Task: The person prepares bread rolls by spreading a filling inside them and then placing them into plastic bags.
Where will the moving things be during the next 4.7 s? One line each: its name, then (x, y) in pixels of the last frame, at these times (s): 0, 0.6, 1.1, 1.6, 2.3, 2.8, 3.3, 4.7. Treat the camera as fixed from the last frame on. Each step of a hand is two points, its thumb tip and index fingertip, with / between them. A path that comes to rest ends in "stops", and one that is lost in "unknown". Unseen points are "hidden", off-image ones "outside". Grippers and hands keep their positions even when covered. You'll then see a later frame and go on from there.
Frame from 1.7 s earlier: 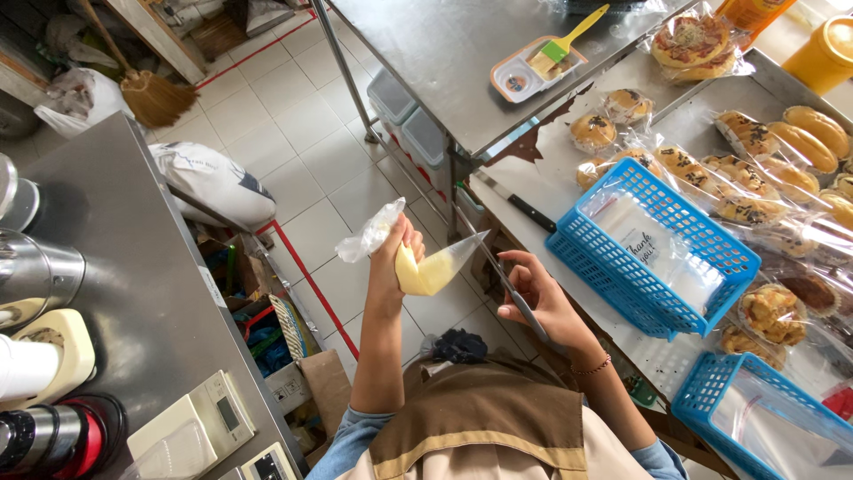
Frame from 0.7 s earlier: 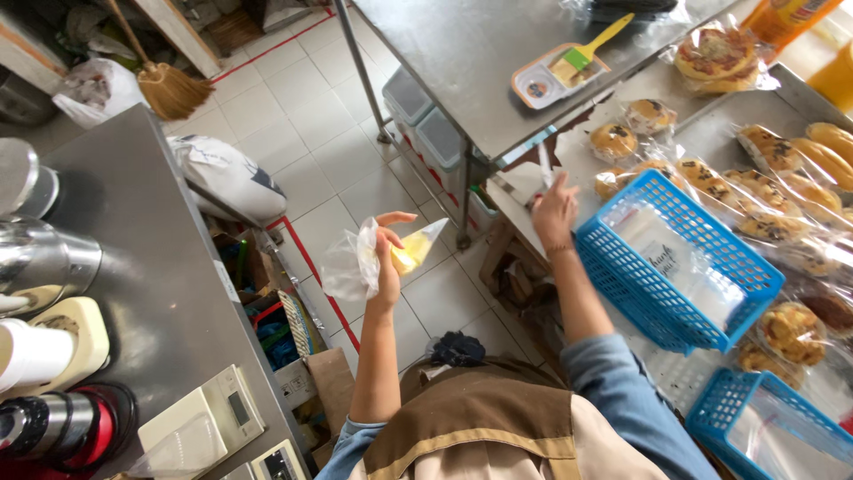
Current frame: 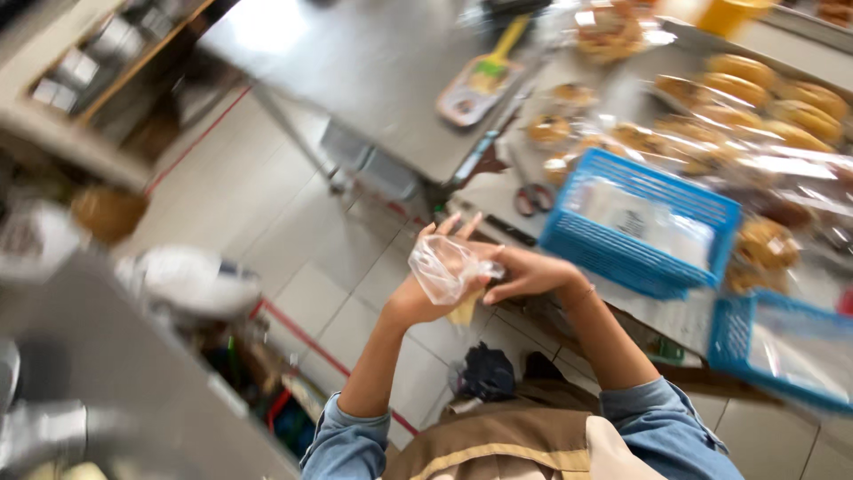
piping bag of yellow cream: (456, 283) (701, 417) outside outside outside outside outside outside
long bread roll: (797, 139) (797, 139) (797, 139) (797, 139) (797, 139) (797, 139) (797, 139) (708, 119)
left hand: (486, 278)/(494, 260) (731, 457)/outside outside outside outside outside outside (718, 114)/(685, 120)
right hand: (490, 300)/(466, 266) (679, 410)/(705, 388) outside outside outside outside outside outside

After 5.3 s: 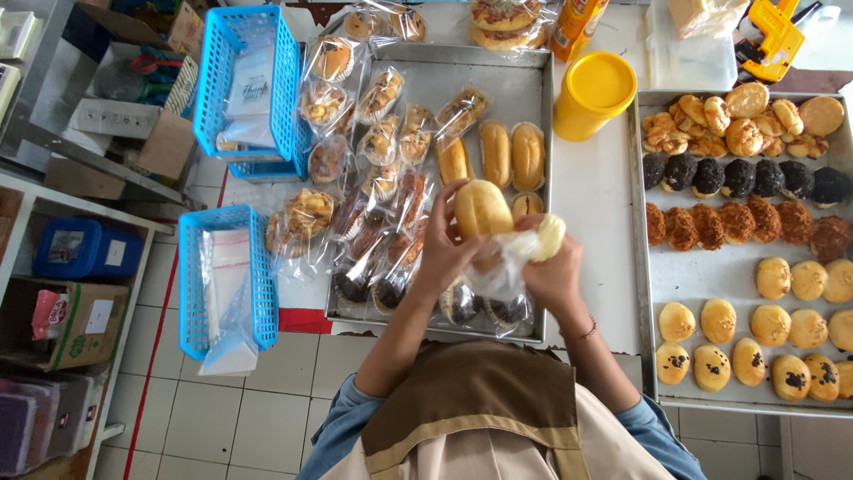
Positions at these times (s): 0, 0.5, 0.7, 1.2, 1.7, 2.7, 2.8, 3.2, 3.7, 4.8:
piping bag of yellow cream: (536, 244) (584, 235) (573, 249) (572, 259) (568, 259) (565, 222) (563, 217) (637, 221) (649, 233) (648, 227)
long bread roll: (484, 216) (483, 225) (490, 224) (499, 222) (502, 224) (509, 252) (507, 254) (457, 235) (452, 242) (452, 242)
left hand: (486, 239)/(461, 183) (490, 228)/(461, 188) (493, 222)/(462, 187) (497, 224)/(475, 185) (498, 229)/(481, 186) (511, 257)/(505, 205) (511, 258)/(506, 207) (466, 225)/(447, 192) (449, 190)/(440, 180) (474, 165)/(449, 138)
right hand: (500, 250)/(516, 230) (600, 204)/(578, 220) (596, 225)/(581, 237) (589, 245)/(559, 251) (576, 253)/(548, 261) (580, 213)/(548, 224) (576, 206)/(545, 215) (692, 219)/(645, 220) (707, 230)/(662, 230) (705, 217)/(662, 225)

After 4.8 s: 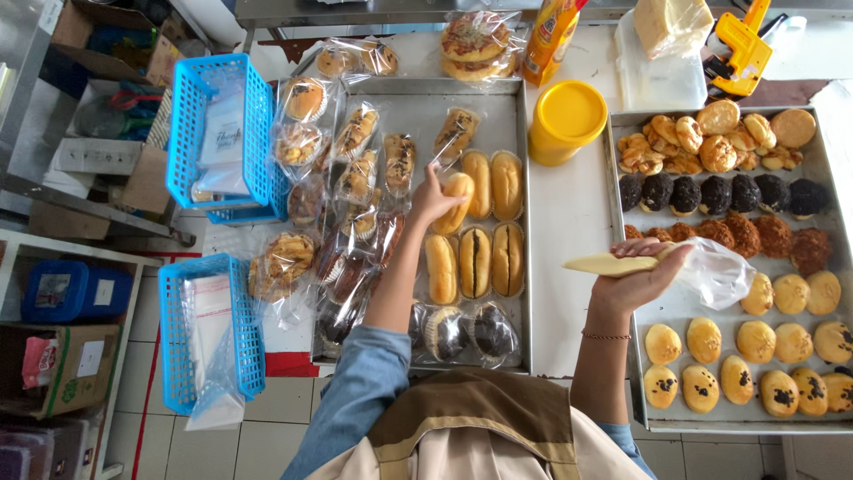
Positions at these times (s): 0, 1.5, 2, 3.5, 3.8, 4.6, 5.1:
piping bag of yellow cream: (640, 263) (585, 292) (564, 314) (564, 297) (569, 263) (620, 250) (601, 245)
long bread roll: (453, 203) (456, 355) (466, 360) (493, 364) (490, 344) (433, 187) (438, 197)
long bread roll: (477, 183) (477, 183) (477, 183) (477, 183) (477, 183) (477, 183) (458, 171)
left hand: (463, 198)/(438, 172) (470, 263)/(459, 216) (477, 268)/(467, 218) (495, 301)/(494, 245) (489, 290)/(490, 240) (458, 163)/(445, 149) (467, 166)/(455, 173)
right hand: (696, 252)/(653, 260) (617, 268)/(586, 281) (569, 312)/(534, 306) (577, 297)/(540, 290) (603, 255)/(566, 249) (629, 230)/(632, 231) (617, 230)/(607, 231)

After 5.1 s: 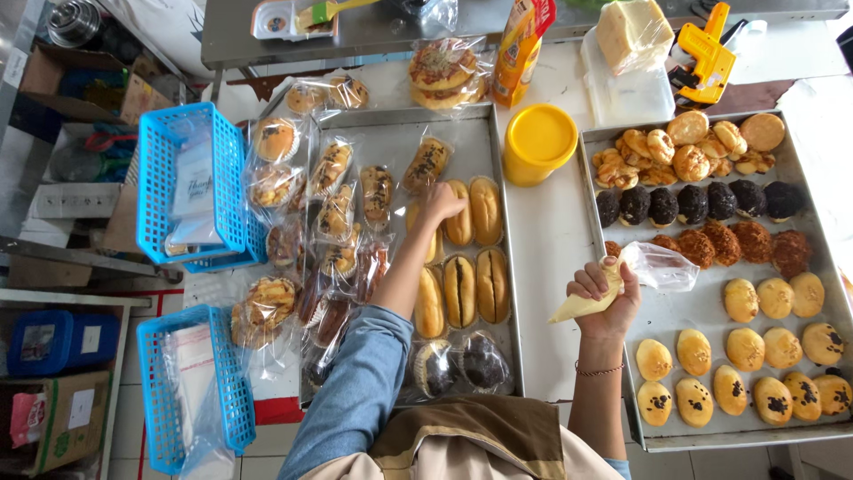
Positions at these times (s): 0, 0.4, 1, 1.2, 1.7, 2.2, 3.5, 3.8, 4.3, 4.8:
piping bag of yellow cream: (610, 283) (581, 275) (554, 262) (545, 272) (619, 334) (614, 337) (680, 306) (677, 322) (666, 308) (662, 308)
long bread roll: (456, 213) (466, 209) (500, 310) (497, 336) (515, 373) (523, 393) (473, 260) (470, 227) (462, 232) (462, 232)
long bread roll: (485, 211) (485, 211) (485, 211) (485, 211) (485, 211) (485, 211) (485, 211) (485, 211) (503, 221) (500, 207)
left hand: (464, 199)/(453, 208) (467, 198)/(445, 170) (481, 284)/(486, 256) (477, 304)/(485, 277) (488, 302)/(496, 272) (491, 309)/(501, 248) (464, 227)/(452, 192) (464, 211)/(462, 180) (502, 196)/(492, 185) (506, 207)/(490, 173)
right hand: (626, 266)/(615, 269) (576, 259)/(570, 257) (523, 275)/(535, 243) (527, 281)/(526, 255) (656, 335)/(599, 326) (635, 348)/(579, 340) (742, 308)/(688, 299) (736, 333)/(682, 322) (717, 313)/(663, 306) (714, 315)/(666, 305)

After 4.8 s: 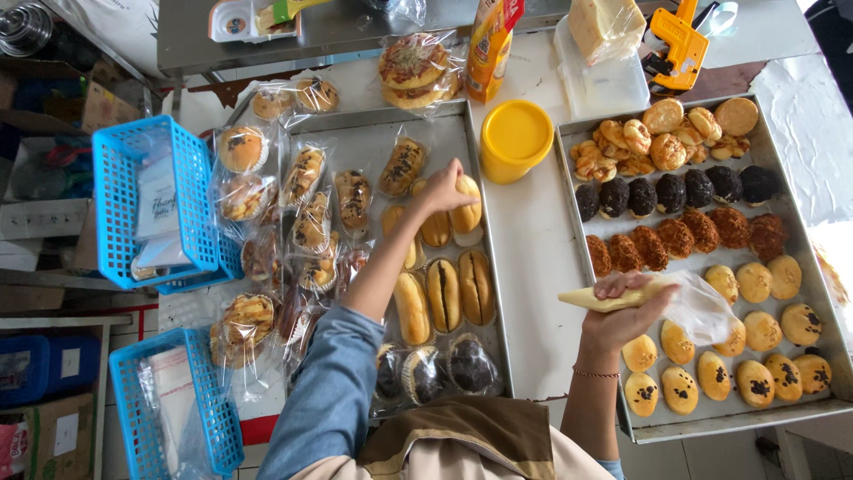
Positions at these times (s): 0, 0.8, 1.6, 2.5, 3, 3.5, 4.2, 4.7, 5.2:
piping bag of yellow cream: (637, 293) (517, 282) (575, 352) (574, 345) (567, 328) (622, 321) (540, 274) (537, 273) (532, 273)
long bread roll: (465, 204) outside outside outside outside (432, 242) (436, 200) (438, 192) (437, 188)
left hand: (479, 202)/(461, 169) (435, 322)/(447, 268) (439, 317)/(437, 276) (461, 336)/(469, 287) (482, 359)/(498, 308) (438, 212)/(442, 188) (452, 189)/(440, 147) (438, 172)/(447, 147) (441, 172)/(441, 144)
right hand: (688, 296)/(641, 289) (487, 294)/(490, 284) (598, 363)/(551, 349) (600, 363)/(541, 347) (589, 342)/(532, 336) (667, 312)/(637, 295) (554, 260)/(550, 241) (555, 258)/(545, 242) (550, 259)/(542, 244)

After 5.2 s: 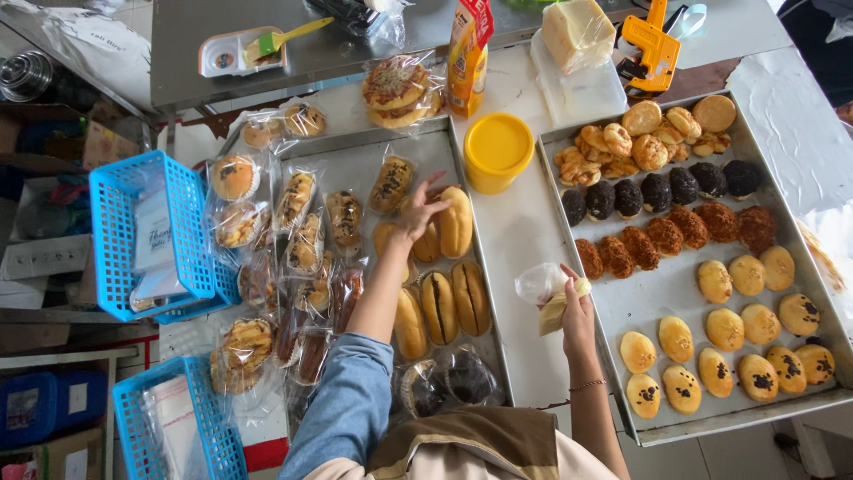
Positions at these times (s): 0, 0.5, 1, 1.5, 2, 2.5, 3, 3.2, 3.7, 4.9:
piping bag of yellow cream: (554, 296) (555, 303) (548, 273) (592, 316) (547, 312) (525, 289) (556, 283) (586, 251) (639, 189) (599, 164)
yellow container lid: (498, 145) (498, 145) (498, 145) (498, 145) (498, 145) (498, 145) (498, 145) (498, 145) (498, 145) (534, 125)
left hand: (450, 202)/(446, 174) (460, 185)/(452, 185) (525, 265)/(547, 276) (599, 298)/(619, 312) (562, 301)/(546, 331) (506, 219)/(495, 233) (589, 286)/(587, 298) (586, 348)/(628, 300) (507, 197)/(513, 133) (500, 171)/(501, 117)
right hand: (572, 280)/(560, 266) (568, 286)/(557, 270) (534, 294)/(523, 313) (599, 326)/(562, 322) (549, 350)/(541, 361) (552, 324)/(523, 341) (507, 295)/(500, 303) (561, 217)/(544, 220) (621, 147)/(599, 176) (557, 125)/(532, 144)

